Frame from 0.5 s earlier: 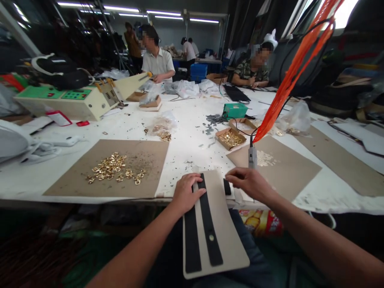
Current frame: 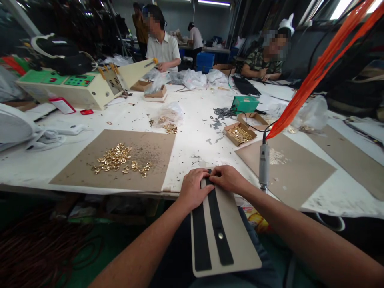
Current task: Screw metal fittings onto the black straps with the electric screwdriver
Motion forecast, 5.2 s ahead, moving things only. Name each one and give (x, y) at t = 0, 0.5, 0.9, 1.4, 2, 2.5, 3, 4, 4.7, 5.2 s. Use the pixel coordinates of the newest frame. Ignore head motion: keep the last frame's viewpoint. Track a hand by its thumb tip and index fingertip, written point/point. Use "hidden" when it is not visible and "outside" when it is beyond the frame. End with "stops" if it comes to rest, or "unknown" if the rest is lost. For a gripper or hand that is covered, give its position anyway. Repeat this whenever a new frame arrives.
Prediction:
beige panel with black straps: (220, 224) (213, 213) (216, 220) (220, 220) (220, 224) (220, 224) (219, 223) (219, 220) (210, 221) (212, 221)
grey electric screwdriver: (264, 165) (264, 165) (264, 165) (263, 163) (231, 148) (227, 147) (224, 150) (241, 144) (263, 166) (263, 166)
left hand: (212, 186)/(211, 176) (208, 185)/(209, 175) (209, 184)/(209, 175) (211, 185)/(210, 176) (213, 186)/(212, 177) (213, 187)/(212, 176) (214, 186)/(212, 177) (213, 183)/(210, 178) (209, 192)/(204, 179) (203, 189)/(188, 170)
right hand: (212, 178)/(212, 180) (210, 177)/(209, 177) (224, 174)/(220, 168) (260, 169)/(259, 168) (211, 154)/(214, 159) (207, 156)/(211, 162) (205, 163)/(211, 164) (221, 151)/(220, 152) (224, 182)/(221, 173) (213, 186)/(212, 184)

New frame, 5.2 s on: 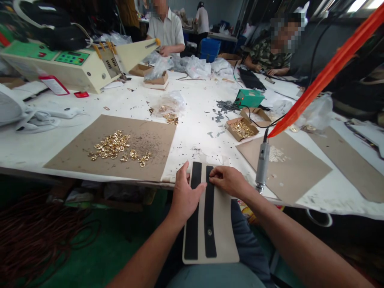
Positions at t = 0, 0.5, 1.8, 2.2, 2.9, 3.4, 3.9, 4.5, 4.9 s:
beige panel with black straps: (209, 213) (212, 212) (221, 228) (221, 226) (222, 229) (223, 231) (224, 232) (224, 227) (226, 230)
grey electric screwdriver: (263, 163) (263, 163) (264, 165) (293, 153) (271, 164) (266, 168) (252, 166) (304, 158) (271, 167)
left hand: (202, 182)/(188, 162) (205, 182)/(203, 179) (215, 193)/(211, 185) (213, 190)/(210, 185) (211, 191)/(210, 184) (211, 192)/(211, 190) (213, 191)/(212, 191) (207, 189)/(205, 187) (214, 191)/(210, 191)
right hand: (211, 180)/(211, 178) (222, 177)/(225, 178) (264, 167)/(260, 164) (292, 152)/(270, 139) (228, 165)/(226, 152) (225, 171)/(226, 173) (217, 174)/(221, 176) (278, 155)/(264, 163) (234, 169)/(236, 171)

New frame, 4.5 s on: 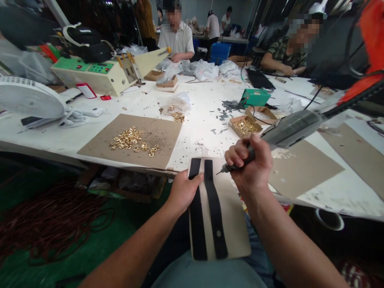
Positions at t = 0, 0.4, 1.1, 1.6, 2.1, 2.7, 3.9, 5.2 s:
beige panel with black straps: (217, 208) (217, 209) (219, 210) (220, 208) (214, 200) (197, 206) (210, 187) (212, 179)
grey electric screwdriver: (276, 138) (253, 149) (262, 144) (266, 145) (276, 163) stops
left hand: (203, 174)/(203, 174) (209, 175)/(206, 177) (208, 176)/(207, 176) (208, 176)/(207, 175) (204, 170)/(202, 165) (195, 173)/(193, 170) (206, 161)/(206, 159) (205, 160)/(206, 156)
right hand: (255, 136)/(249, 146) (222, 151)/(226, 155) (240, 142)/(236, 149) (265, 134)/(251, 142) (266, 166)/(271, 170) (225, 176)/(226, 165) (219, 164)/(213, 157) (212, 162)/(210, 160)

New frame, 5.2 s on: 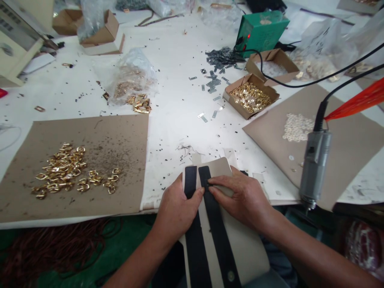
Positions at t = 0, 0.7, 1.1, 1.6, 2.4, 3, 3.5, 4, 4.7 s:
beige panel with black straps: (221, 228) (225, 249) (224, 247) (216, 185) (225, 257) (224, 250) (223, 243) (223, 247) (225, 257)
grey electric screwdriver: (314, 168) (314, 168) (314, 168) (314, 168) (314, 168) (314, 168) (314, 168) (313, 173) (242, 150)
left hand: (201, 186)/(200, 174) (210, 196)/(208, 182) (210, 197)/(208, 184) (202, 201)/(200, 184) (210, 203)/(206, 188) (210, 203)/(206, 187) (210, 207)/(204, 191) (209, 203)/(205, 189) (212, 201)/(207, 186)
right hand: (213, 188)/(208, 182) (221, 192)/(211, 183) (258, 175)/(250, 170) (240, 176)/(239, 177) (210, 197)/(209, 196) (209, 189)/(210, 189) (284, 204)/(291, 176) (315, 200)/(307, 186) (197, 183)/(210, 184)

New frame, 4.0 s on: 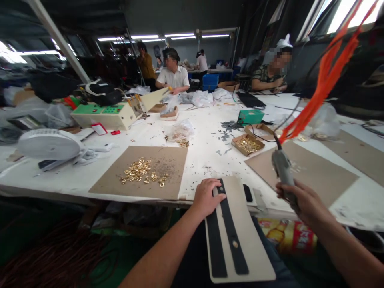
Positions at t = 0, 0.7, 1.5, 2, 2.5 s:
grey electric screwdriver: (285, 178) (238, 155) (234, 159) (231, 159) (227, 160)
right hand: (282, 186)/(281, 183) (220, 163)/(225, 170) (216, 170)/(222, 174) unknown

